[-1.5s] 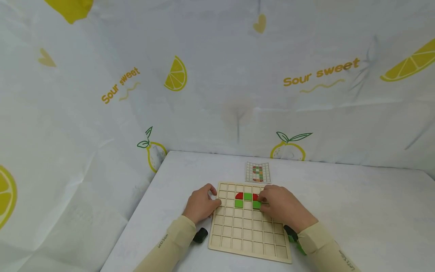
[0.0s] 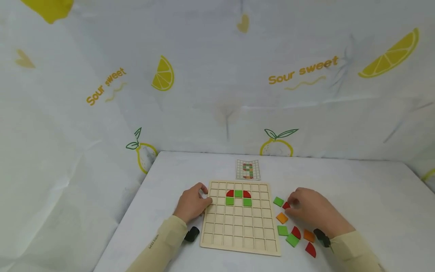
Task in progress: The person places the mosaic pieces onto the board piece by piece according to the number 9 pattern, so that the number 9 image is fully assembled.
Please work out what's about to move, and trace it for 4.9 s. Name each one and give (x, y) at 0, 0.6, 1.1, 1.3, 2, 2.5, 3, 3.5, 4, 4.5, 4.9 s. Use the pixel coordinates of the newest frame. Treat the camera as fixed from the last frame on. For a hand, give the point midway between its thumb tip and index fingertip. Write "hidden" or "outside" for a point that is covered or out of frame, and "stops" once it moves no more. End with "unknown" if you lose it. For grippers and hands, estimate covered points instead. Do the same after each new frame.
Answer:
red quarter-circle mosaic piece: (286, 205) (286, 205) (288, 203) (288, 201) (288, 198) (284, 196) (258, 194) (233, 202) (228, 207) stops
right hand: (293, 210) (300, 207) (298, 211) (299, 208) (297, 203) (292, 200) (264, 200) (241, 207) (238, 212) stops

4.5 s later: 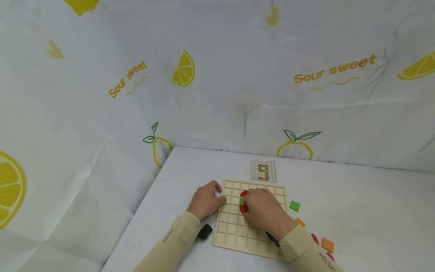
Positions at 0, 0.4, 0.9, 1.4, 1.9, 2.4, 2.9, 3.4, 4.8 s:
green square mosaic piece: (295, 206) (295, 206) (295, 206) (295, 206) (295, 206) (295, 206) (296, 205) (295, 205) (255, 209)
right hand: (254, 214) (253, 214) (253, 214) (279, 208) (308, 210) (305, 210) (307, 210) (305, 210) (264, 214)

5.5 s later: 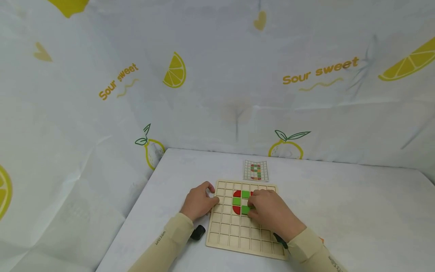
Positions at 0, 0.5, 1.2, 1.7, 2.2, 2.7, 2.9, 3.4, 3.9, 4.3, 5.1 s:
orange square mosaic piece: (322, 240) (322, 240) (322, 240) (322, 240) (322, 240) (322, 240) (322, 240) (322, 240) (318, 239) (317, 235) (275, 210)
right hand: (257, 213) (256, 214) (255, 213) (247, 204) (244, 205) (280, 208) (302, 220) (329, 246) (324, 246) (324, 241) (282, 215)

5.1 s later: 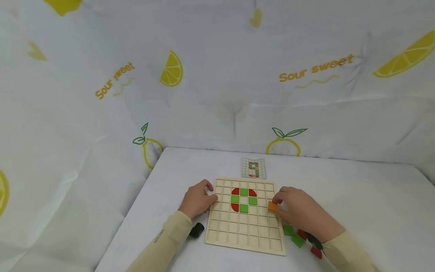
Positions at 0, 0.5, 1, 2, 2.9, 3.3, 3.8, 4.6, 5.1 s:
orange square mosaic piece: (273, 206) (257, 207) (254, 208) stops
green square mosaic piece: (288, 230) (288, 230) (288, 230) (288, 230) (288, 230) (288, 230) (288, 229) (292, 225) (277, 217)
right hand: (279, 211) (264, 211) (262, 211) (261, 211) (276, 212) (299, 230) (295, 235) (299, 232) (283, 223)

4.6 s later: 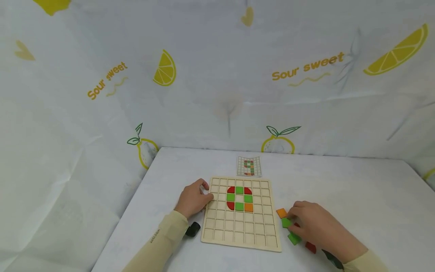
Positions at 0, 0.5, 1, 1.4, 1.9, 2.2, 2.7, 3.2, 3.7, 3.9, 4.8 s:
green square mosaic piece: (286, 222) (272, 215) (254, 214) (249, 215) stops
right hand: (293, 228) (278, 220) (261, 218) (257, 218) (256, 219) (256, 219) (257, 219) (256, 220) (256, 219) (259, 219) (304, 242)

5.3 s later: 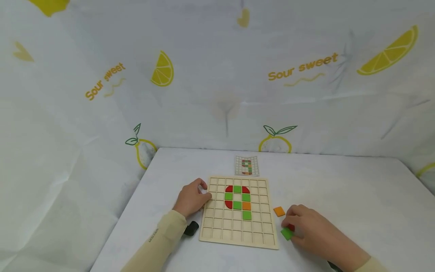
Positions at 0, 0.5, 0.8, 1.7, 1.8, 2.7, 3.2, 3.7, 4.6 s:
green square mosaic piece: (287, 233) (286, 229) (280, 223) (252, 220) (250, 221) (247, 224) stops
right hand: (292, 238) (292, 235) (284, 228) (257, 225) (255, 226) (254, 227) (271, 225) (303, 230) (298, 228)

